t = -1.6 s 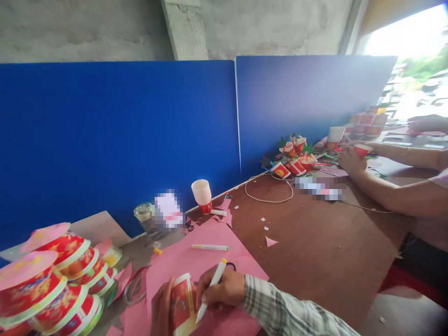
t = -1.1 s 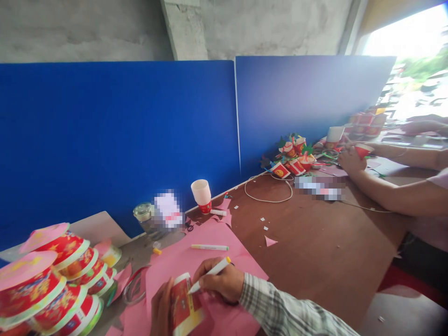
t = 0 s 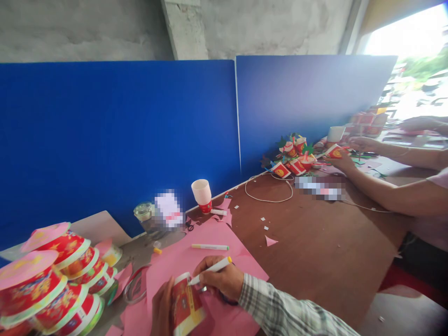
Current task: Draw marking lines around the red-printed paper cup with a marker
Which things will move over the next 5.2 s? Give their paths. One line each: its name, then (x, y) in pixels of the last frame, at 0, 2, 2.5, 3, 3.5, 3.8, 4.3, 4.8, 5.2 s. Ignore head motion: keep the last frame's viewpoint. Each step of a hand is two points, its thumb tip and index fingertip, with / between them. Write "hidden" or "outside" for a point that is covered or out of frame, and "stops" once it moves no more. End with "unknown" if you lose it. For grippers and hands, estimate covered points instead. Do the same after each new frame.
right hand: (201, 276)/(195, 276) (204, 285)/(198, 289) (205, 282)/(199, 286) (204, 281)/(198, 286) (202, 280)/(196, 281) (202, 288)/(194, 289) (201, 285)/(193, 283) (201, 285)/(193, 285) (202, 287)/(193, 287)

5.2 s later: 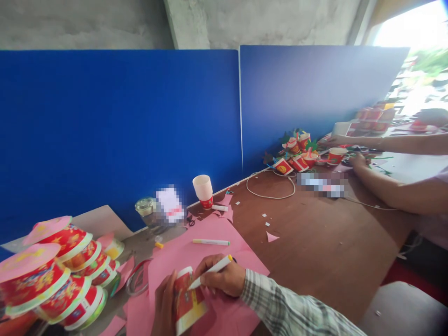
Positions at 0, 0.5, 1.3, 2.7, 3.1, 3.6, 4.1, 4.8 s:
white marker with yellow end: (210, 273) (210, 272) (211, 268) (212, 286) (212, 276) (211, 273) (213, 276) (214, 271)
right hand: (203, 282)/(195, 282) (203, 279)/(194, 277) (203, 275)/(196, 274) (205, 293)/(196, 298) (204, 284)/(196, 286) (204, 281)/(196, 283) (206, 284)/(199, 286) (207, 276)/(202, 280)

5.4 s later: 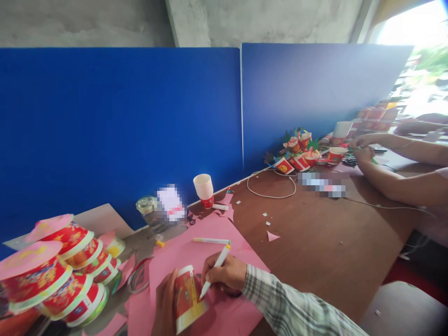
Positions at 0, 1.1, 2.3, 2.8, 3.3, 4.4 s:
white marker with yellow end: (215, 272) (214, 271) (212, 272) (213, 283) (211, 274) (212, 266)
right hand: (208, 276)/(203, 281) (208, 279)/(202, 284) (206, 282)/(199, 286) (206, 290)/(197, 295) (205, 283)/(194, 283) (205, 271)/(197, 271)

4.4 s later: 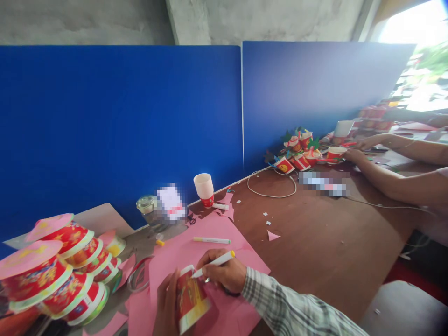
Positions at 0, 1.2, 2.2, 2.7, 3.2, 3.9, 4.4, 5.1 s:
white marker with yellow end: (213, 265) (213, 269) (213, 284) (213, 286) (214, 276) (215, 282) stops
right hand: (205, 271)/(198, 270) (205, 276)/(197, 277) (206, 293)/(197, 296) (208, 294)/(198, 298) (208, 288)/(199, 292) (210, 289)/(199, 296) (208, 288)/(197, 291) (207, 295)/(194, 297)

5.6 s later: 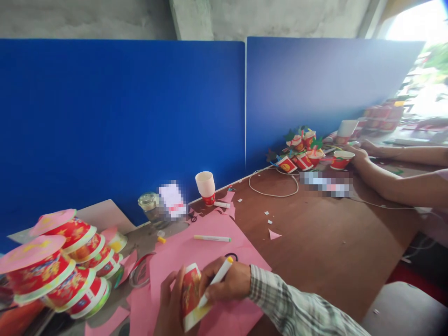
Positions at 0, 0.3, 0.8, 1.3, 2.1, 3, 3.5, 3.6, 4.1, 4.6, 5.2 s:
white marker with yellow end: (216, 282) (214, 277) (214, 275) (214, 272) (213, 272) (216, 291) (216, 290) (215, 290) (213, 274) stops
right hand: (209, 292)/(198, 296) (209, 291)/(196, 294) (207, 286)/(196, 287) (206, 281)/(197, 281) (202, 282)/(194, 282) (210, 304)/(198, 310) (209, 303)/(197, 307) (209, 304)/(198, 309) (202, 283)/(194, 284) (203, 285)/(194, 286) (203, 286)/(193, 288)

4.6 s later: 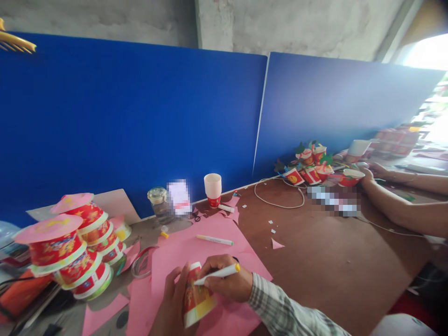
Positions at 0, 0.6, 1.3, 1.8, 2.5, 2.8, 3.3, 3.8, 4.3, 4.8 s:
white marker with yellow end: (217, 274) (217, 275) (220, 267) (219, 269) (219, 270) (219, 268) (217, 270) (218, 269) (220, 272) (221, 265)
right hand: (207, 281)/(198, 281) (207, 283)/(197, 283) (211, 274)/(203, 273) (209, 275)/(201, 274) (209, 276)/(201, 275) (210, 276)/(202, 276) (207, 275)/(200, 273) (209, 274)/(201, 273) (213, 279)/(204, 282) (212, 272)/(204, 271)

